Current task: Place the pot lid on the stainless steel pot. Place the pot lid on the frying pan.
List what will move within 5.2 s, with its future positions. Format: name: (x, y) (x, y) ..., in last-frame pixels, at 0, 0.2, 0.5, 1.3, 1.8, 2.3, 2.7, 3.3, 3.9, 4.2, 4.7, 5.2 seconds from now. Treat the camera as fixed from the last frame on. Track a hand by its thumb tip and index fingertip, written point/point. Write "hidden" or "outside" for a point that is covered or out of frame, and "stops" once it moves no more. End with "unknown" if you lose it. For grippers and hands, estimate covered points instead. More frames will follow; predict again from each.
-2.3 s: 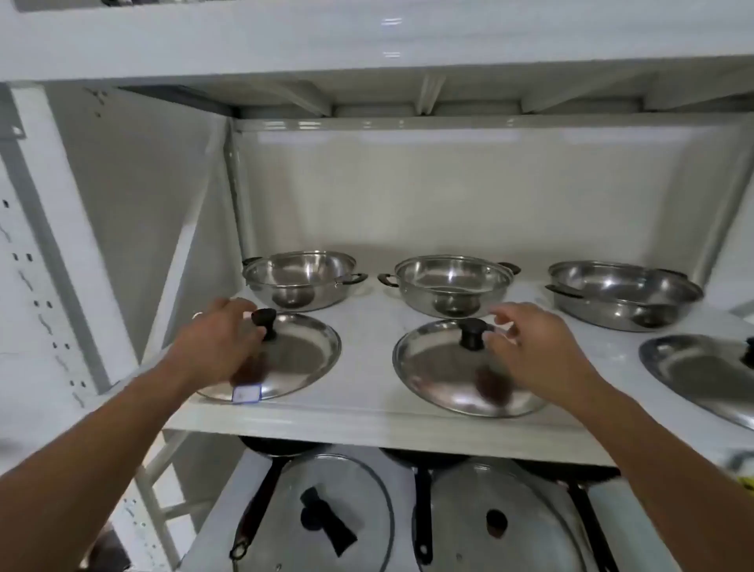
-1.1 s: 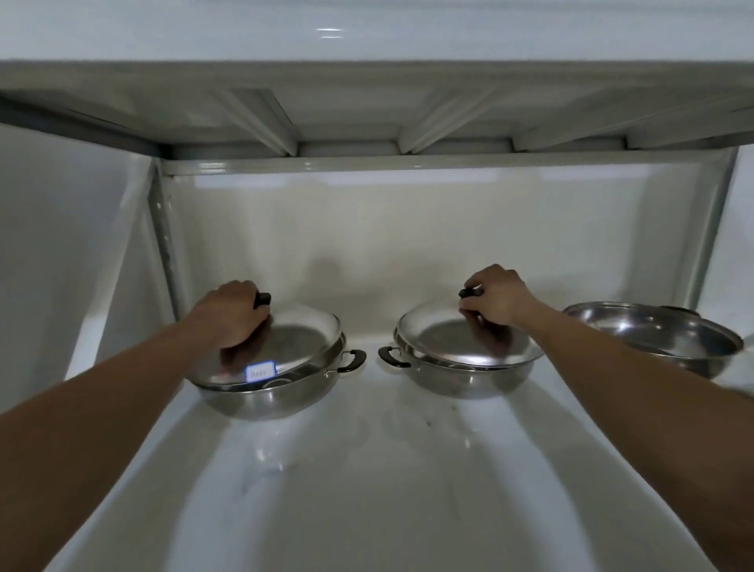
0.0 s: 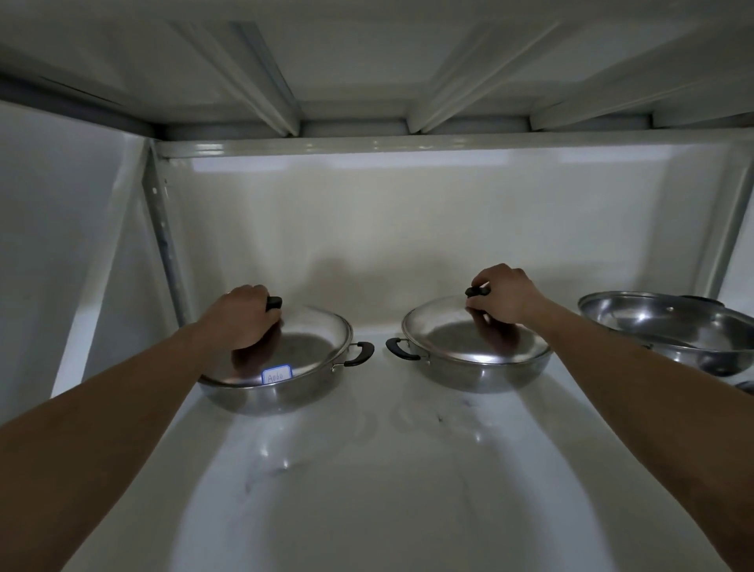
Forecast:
small steel lid with black knob: (476, 330) (476, 331) (475, 330) (505, 331) (505, 331) (505, 331) (505, 331) (505, 331) (505, 331) (505, 331) (505, 331) hidden
steel lid with black knob: (753, 400) (753, 400) (753, 400) (753, 400) outside (665, 307) (633, 320) (647, 321) (653, 316) (653, 316) (653, 316) hidden
left hand: (273, 307)/(254, 308) (273, 309)/(254, 311) (274, 310)/(257, 311) (575, 319)/(573, 331) (627, 333)/(610, 351) (620, 349)/(636, 350) (618, 347)/(621, 342) (617, 347)/(621, 342) (654, 339)/(655, 345) outside outside outside
right hand: (467, 300)/(474, 288) (467, 301)/(474, 288) (469, 302)/(475, 290) outside outside (733, 268)/(729, 266) (671, 293)/(671, 289) (670, 295)/(669, 292) outside outside outside outside

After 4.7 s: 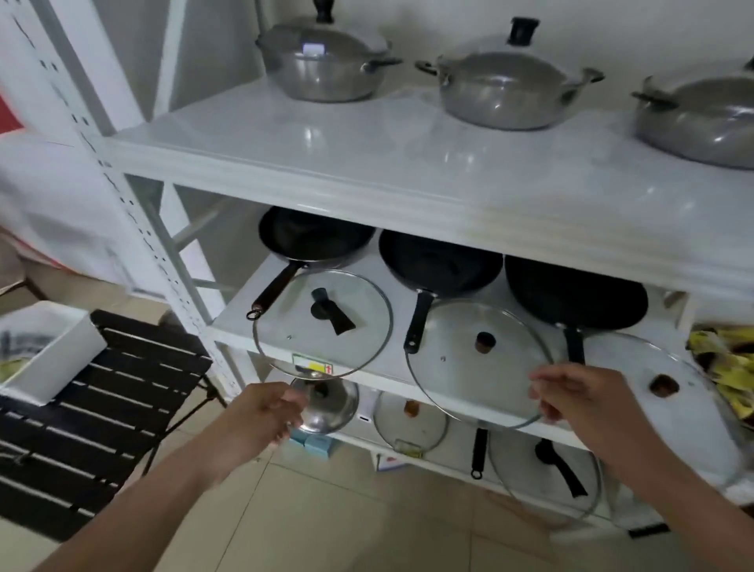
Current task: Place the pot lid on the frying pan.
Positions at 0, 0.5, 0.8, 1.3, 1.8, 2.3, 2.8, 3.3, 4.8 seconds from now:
glass lid with black lever handle: (323, 322) (323, 322) (319, 324) (320, 332) (302, 323) (314, 327) (292, 360) (304, 305) (311, 229)
glass lid with brown knob: (479, 362) (472, 362) (477, 365) (471, 372) (431, 348) stops
left hand: (292, 413)/(306, 415) (331, 325)/(336, 339) (343, 311)/(355, 324) (343, 323)/(349, 327) (291, 337)/(306, 345) (261, 293)/(272, 307) (263, 296)/(258, 310) (263, 297)/(266, 311) (269, 293)/(277, 304)
right hand: (536, 387)/(526, 380) (467, 348)/(482, 337) (479, 344)/(488, 334) (475, 352)/(483, 352) (450, 321)/(455, 308) (324, 318)/(328, 312) (316, 330)/(307, 334) (329, 272)/(342, 259) (316, 206)/(319, 203)

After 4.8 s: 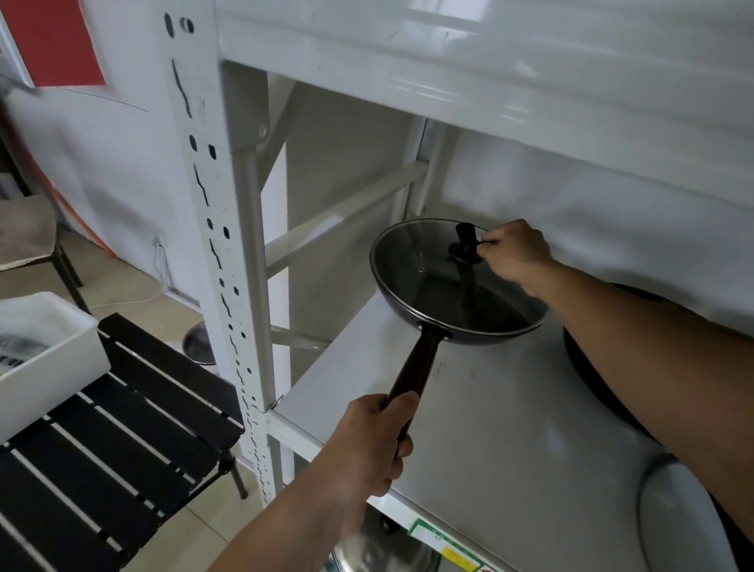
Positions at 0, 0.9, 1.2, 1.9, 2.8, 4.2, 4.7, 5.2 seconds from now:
glass lid with brown knob: (689, 519) (689, 519) (689, 519) outside outside (672, 366) (689, 371) (689, 371)
left hand: (413, 396)/(419, 418) (383, 404)/(386, 437) (520, 542)/(515, 513) outside (751, 567)/outside (747, 558)/outside outside outside
right hand: (480, 245)/(479, 241) (747, 307)/(735, 275) outside outside outside (690, 341)/(709, 328) outside outside

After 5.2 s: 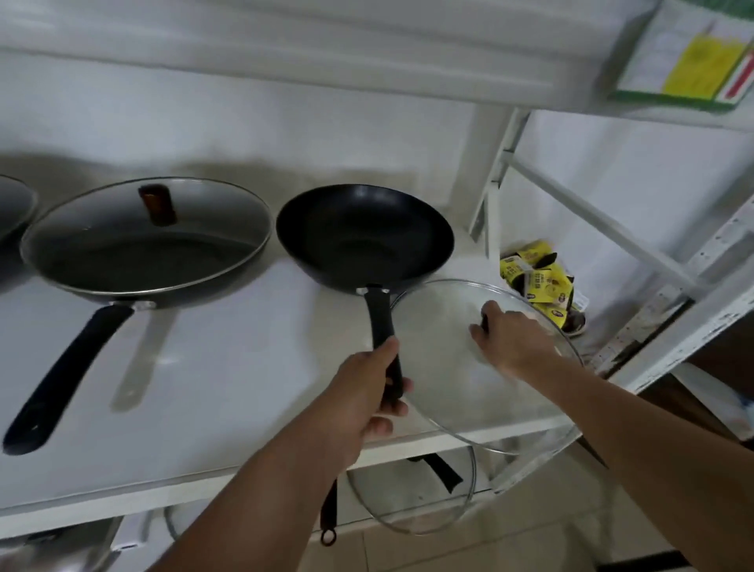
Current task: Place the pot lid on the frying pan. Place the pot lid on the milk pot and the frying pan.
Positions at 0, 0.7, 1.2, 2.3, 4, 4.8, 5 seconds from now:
glass lid with brown knob: (483, 363) (543, 440) (415, 253) (365, 236) (253, 278) hidden hidden
shiny domed steel lid: (53, 551) (53, 551) (53, 551) (53, 551) (53, 551) (51, 569) outside
glass lid with gold crown knob: (219, 520) (219, 520) (219, 520) (219, 520) (219, 520) (227, 505) (236, 531)
left hand: (395, 342)/(406, 367) (371, 340)/(384, 362) (367, 339)/(383, 357) (391, 343)/(389, 359) outside (53, 535)/(46, 519) outside
right hand: (473, 324)/(490, 322) (570, 416)/(593, 405) (408, 205)/(428, 209) (355, 197)/(370, 194) (185, 537)/(182, 529) (212, 494)/(221, 464) (233, 520)/(220, 504)

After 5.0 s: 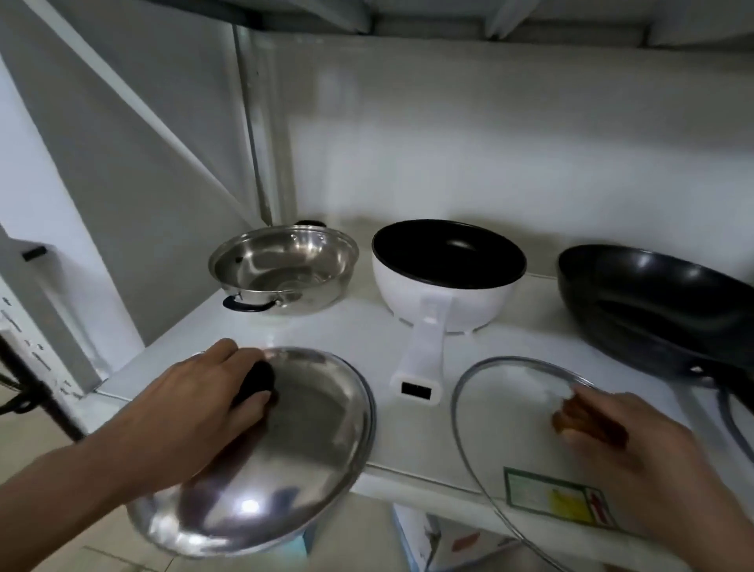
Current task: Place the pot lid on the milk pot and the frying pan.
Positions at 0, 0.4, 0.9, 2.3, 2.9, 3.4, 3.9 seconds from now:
shiny domed steel lid: (253, 448) (166, 342) (286, 242) (284, 252) (294, 257) hidden hidden
glass lid with gold crown knob: (571, 472) (630, 375) (451, 236) (444, 252) stops
glass lid with black lever handle: (740, 422) (740, 422) (740, 422) (740, 422) (740, 422) outside outside
left hand: (268, 397)/(265, 384) (170, 261)/(190, 241) (288, 201)/(274, 197) (294, 224)/(279, 222) unknown
right hand: (563, 447)/(556, 399) (653, 339)/(669, 291) (447, 208)/(460, 217) (437, 224)/(452, 221) (554, 206)/(557, 207) outside outside

